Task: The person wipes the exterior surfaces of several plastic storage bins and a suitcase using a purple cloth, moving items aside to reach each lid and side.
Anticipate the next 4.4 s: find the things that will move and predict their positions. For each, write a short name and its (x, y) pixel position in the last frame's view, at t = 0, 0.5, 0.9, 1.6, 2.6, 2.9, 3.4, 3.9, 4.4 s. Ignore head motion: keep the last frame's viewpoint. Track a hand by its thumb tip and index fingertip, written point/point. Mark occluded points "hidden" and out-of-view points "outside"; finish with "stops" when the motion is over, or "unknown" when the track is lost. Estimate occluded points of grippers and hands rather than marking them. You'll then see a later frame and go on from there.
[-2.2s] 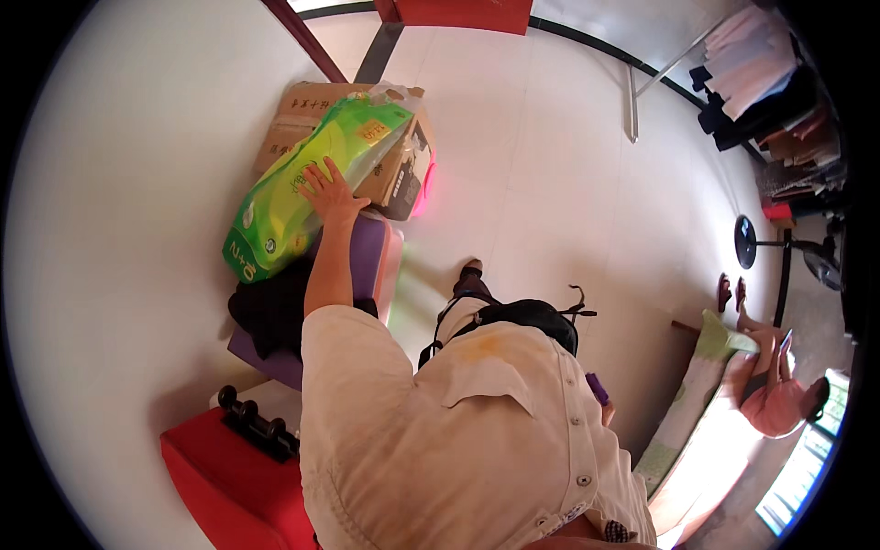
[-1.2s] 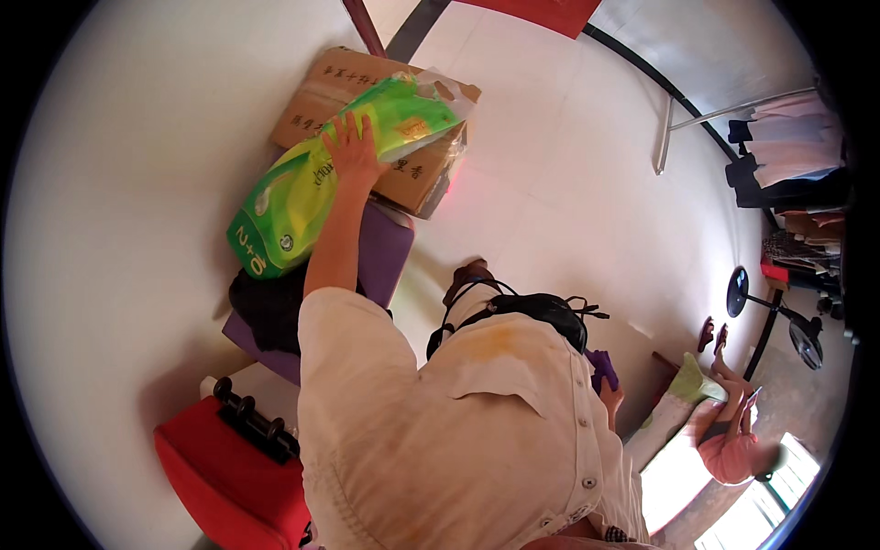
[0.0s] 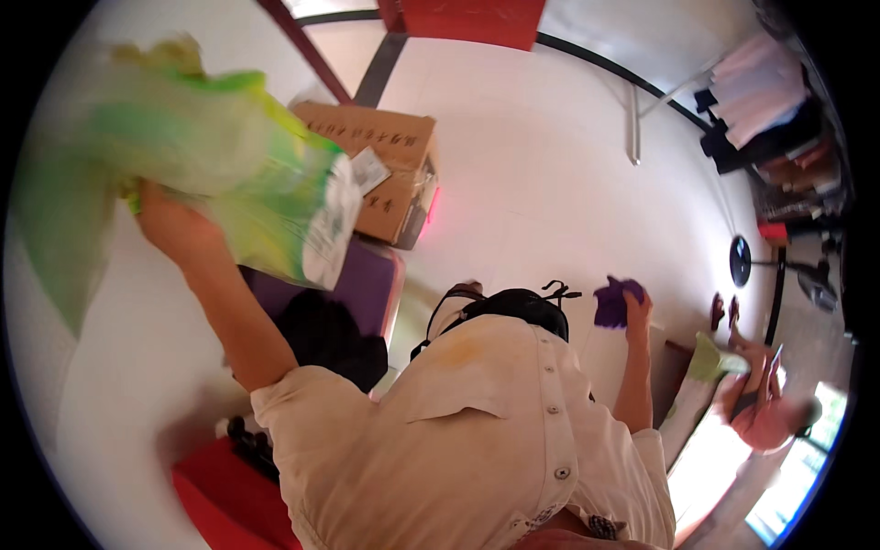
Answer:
green plastic packaging bag: (234, 172) (618, 242) (645, 243) (661, 238) (702, 282) (723, 294) (767, 324) (780, 338) (803, 343)
purple cloth: (616, 302) (591, 289) (625, 283) (654, 283) (692, 303) (720, 309) (758, 323) (779, 329) (801, 336)
small flat white packet: (367, 170) (367, 170) (367, 170) (368, 175) (606, 153) (662, 173) (734, 187) (799, 238) (752, 216)
left hand: (165, 158)/(153, 148) (587, 181)/(599, 168) (616, 219)/(627, 193) (366, 197)/(347, 163) (580, 141)/(579, 143) (640, 158)/(636, 160) (720, 175)/(715, 175) (791, 227)/(788, 227) (742, 206)/(738, 206)
right hand: (626, 289)/(627, 282) (650, 270)/(662, 239) (675, 259)/(679, 240) (690, 264)/(702, 258) (710, 304)/(709, 302) (732, 311)/(733, 310) (767, 337)/(767, 340) (783, 342)/(783, 345) (805, 347)/(804, 349)

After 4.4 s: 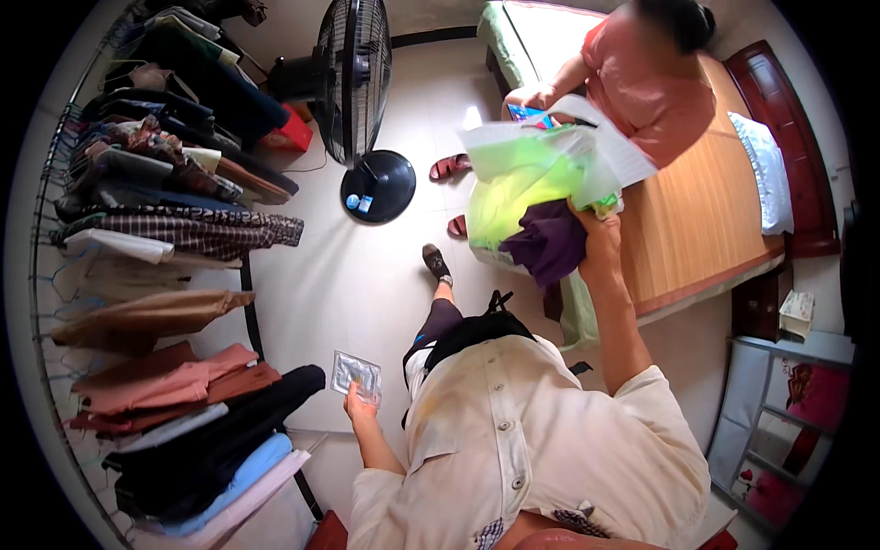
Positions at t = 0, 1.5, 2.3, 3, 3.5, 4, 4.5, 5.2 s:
green plastic packaging bag: (543, 176) outside (281, 8) (254, 89) (254, 89) (254, 89) (254, 89) hidden
purple cloth: (547, 241) outside (313, 9) (302, 61) (329, 37) (373, 53) (461, 118) (461, 295)
small flat white packet: (356, 375) (431, 255) (443, 128) (451, 47) (349, 34) (454, 35) (540, 44) (602, 190)
left hand: (350, 379)/(353, 379) (424, 267)/(426, 272) (499, 158)/(503, 162) (458, 48)/(467, 58) (364, 43)/(365, 52) (462, 45)/(464, 54) (539, 55)/(546, 61) (588, 171)/(592, 173)
right hand: (570, 201)/(571, 189) outside outside (283, 63)/(288, 67) (314, 46)/(316, 49) (369, 57)/(363, 63) (465, 122)/(457, 130) (462, 308)/(454, 309)

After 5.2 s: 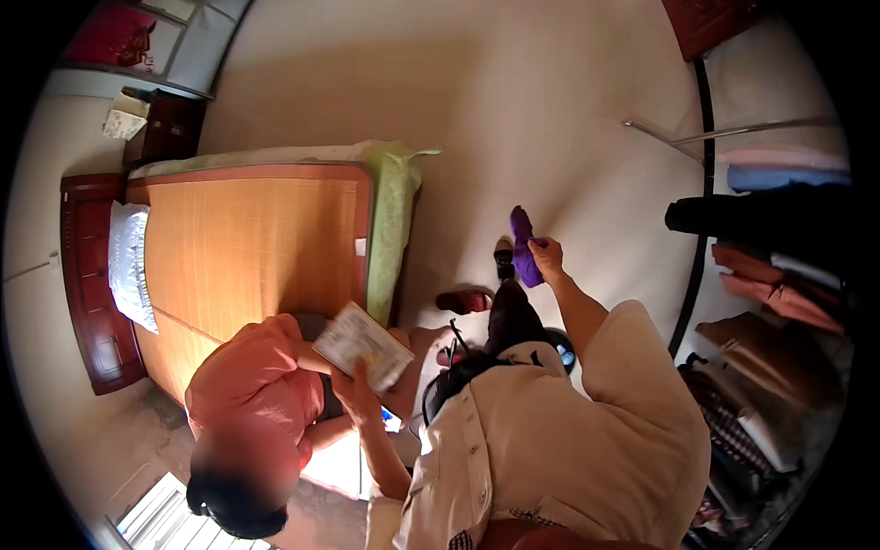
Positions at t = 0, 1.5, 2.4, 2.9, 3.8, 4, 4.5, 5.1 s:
purple cloth: (525, 252) (460, 23) outside outside outside outside outside outside
small flat white packet: (363, 346) (247, 8) outside outside stops
left hand: (368, 364)/(361, 358) (241, 10)/(241, 11) outside outside unknown
right hand: (530, 239)/(536, 239) (459, 5)/(466, 11) outside outside outside outside outside outside

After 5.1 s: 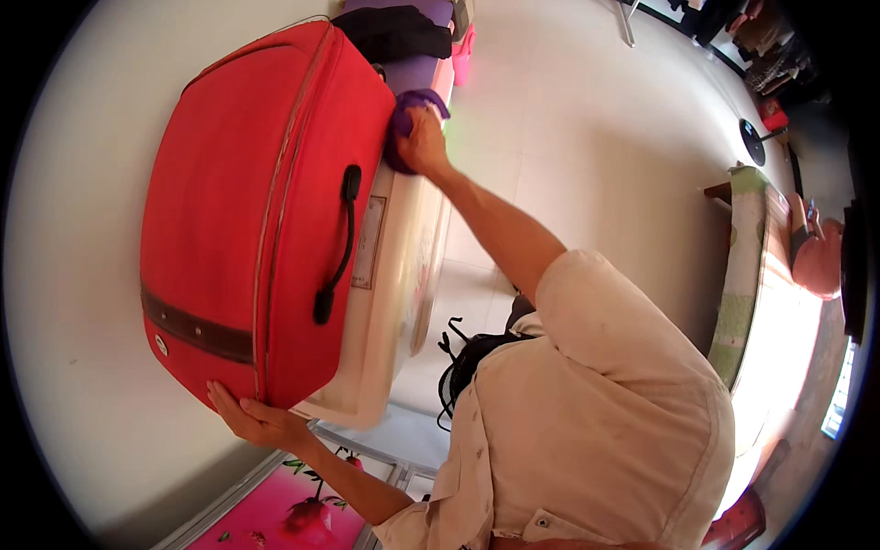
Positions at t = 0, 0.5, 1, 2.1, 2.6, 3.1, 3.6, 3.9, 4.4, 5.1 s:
purple cloth: (413, 128) (411, 193) (401, 132) (425, 177) (412, 189) (413, 171) (424, 172) (449, 198) (423, 302) (423, 186)
left hand: (238, 403)/(215, 384) (398, 262)/(396, 237) (387, 206)/(377, 185) (405, 212)/(385, 194) (398, 228)/(376, 207) (402, 223)/(380, 198) (398, 211)/(371, 190) (398, 202)/(374, 182) (401, 182)/(386, 153) (391, 174)/(377, 148)
right hand: (398, 131)/(407, 113) (397, 217)/(411, 182) (406, 129)/(413, 123) (416, 167)/(409, 162) (413, 182)/(408, 183) (383, 170)/(378, 170) (435, 187)/(428, 177) (445, 217)/(443, 205) (420, 317)/(421, 304) (408, 219)/(422, 196)

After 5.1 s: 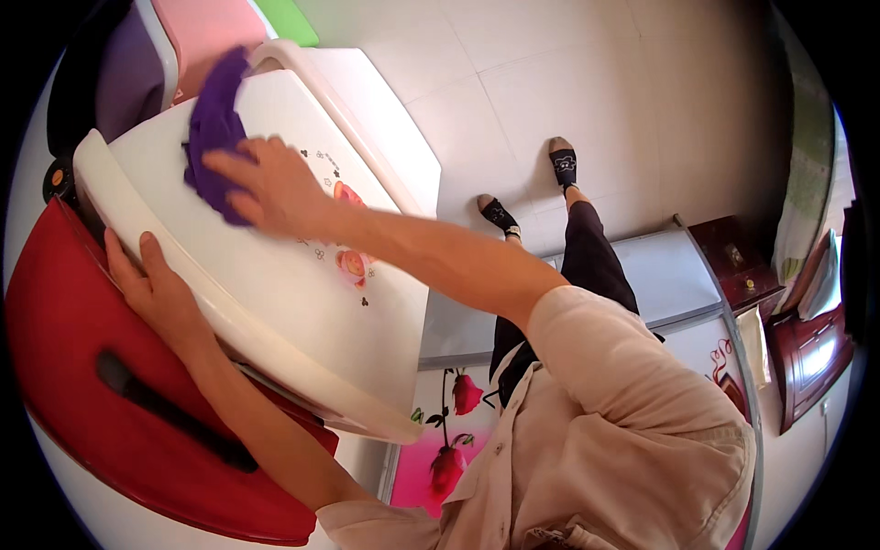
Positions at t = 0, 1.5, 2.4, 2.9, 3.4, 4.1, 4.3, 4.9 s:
purple cloth: (217, 144) (404, 196) (331, 70) (439, 199) (379, 75) (339, 79) (383, 146) (446, 199)
left hand: (141, 238)/(116, 227) (251, 317)/(190, 309) (275, 340)/(193, 368) unknown
right hand: (245, 196)/(229, 154) (407, 220)/(406, 194) (333, 73)/(331, 78) (432, 161)/(432, 184) (370, 73)/(378, 88) (344, 82)/(348, 77) (384, 150)/(389, 151) (427, 141)/(400, 194)

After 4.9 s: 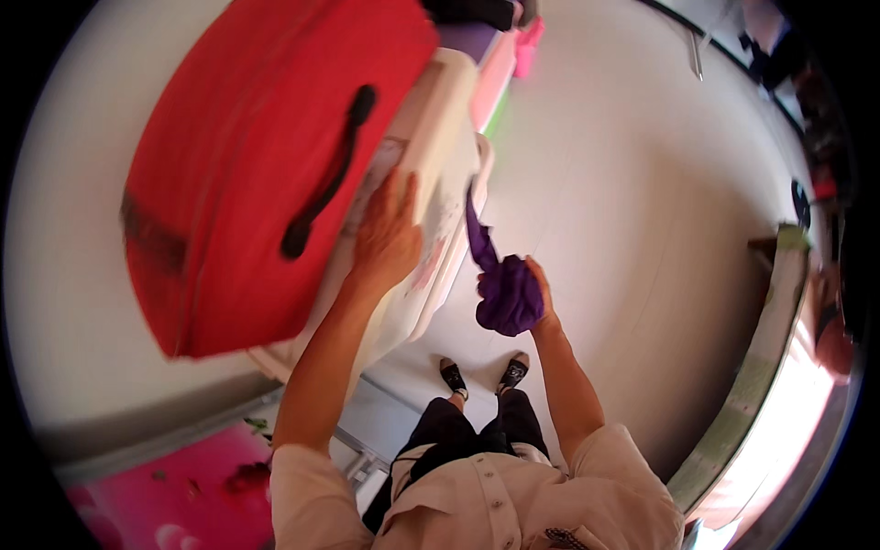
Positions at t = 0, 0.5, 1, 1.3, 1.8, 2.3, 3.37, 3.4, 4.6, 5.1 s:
purple cloth: (506, 289) (423, 402) (301, 361) (305, 359) (264, 346) (228, 294) (362, 336) (349, 333) (337, 323) (287, 273)
left hand: (417, 227)/(410, 175) (416, 466)/(393, 350) (314, 364)/(293, 359) (305, 360)/(296, 352) (262, 343)/(257, 338) (227, 292)/(221, 286) (359, 333)/(358, 328) (348, 332)/(345, 326) (336, 332)/(339, 325) (287, 270)/(285, 276)
right hand: (529, 257)/(489, 266) (452, 366)/(411, 358) (318, 360)/(301, 341) (326, 358)/(314, 337) (334, 357)/(325, 335) (333, 355)/(329, 342) (346, 358)/(346, 339) (346, 359)/(346, 340) (346, 365)/(356, 340) (342, 372)/(320, 356)

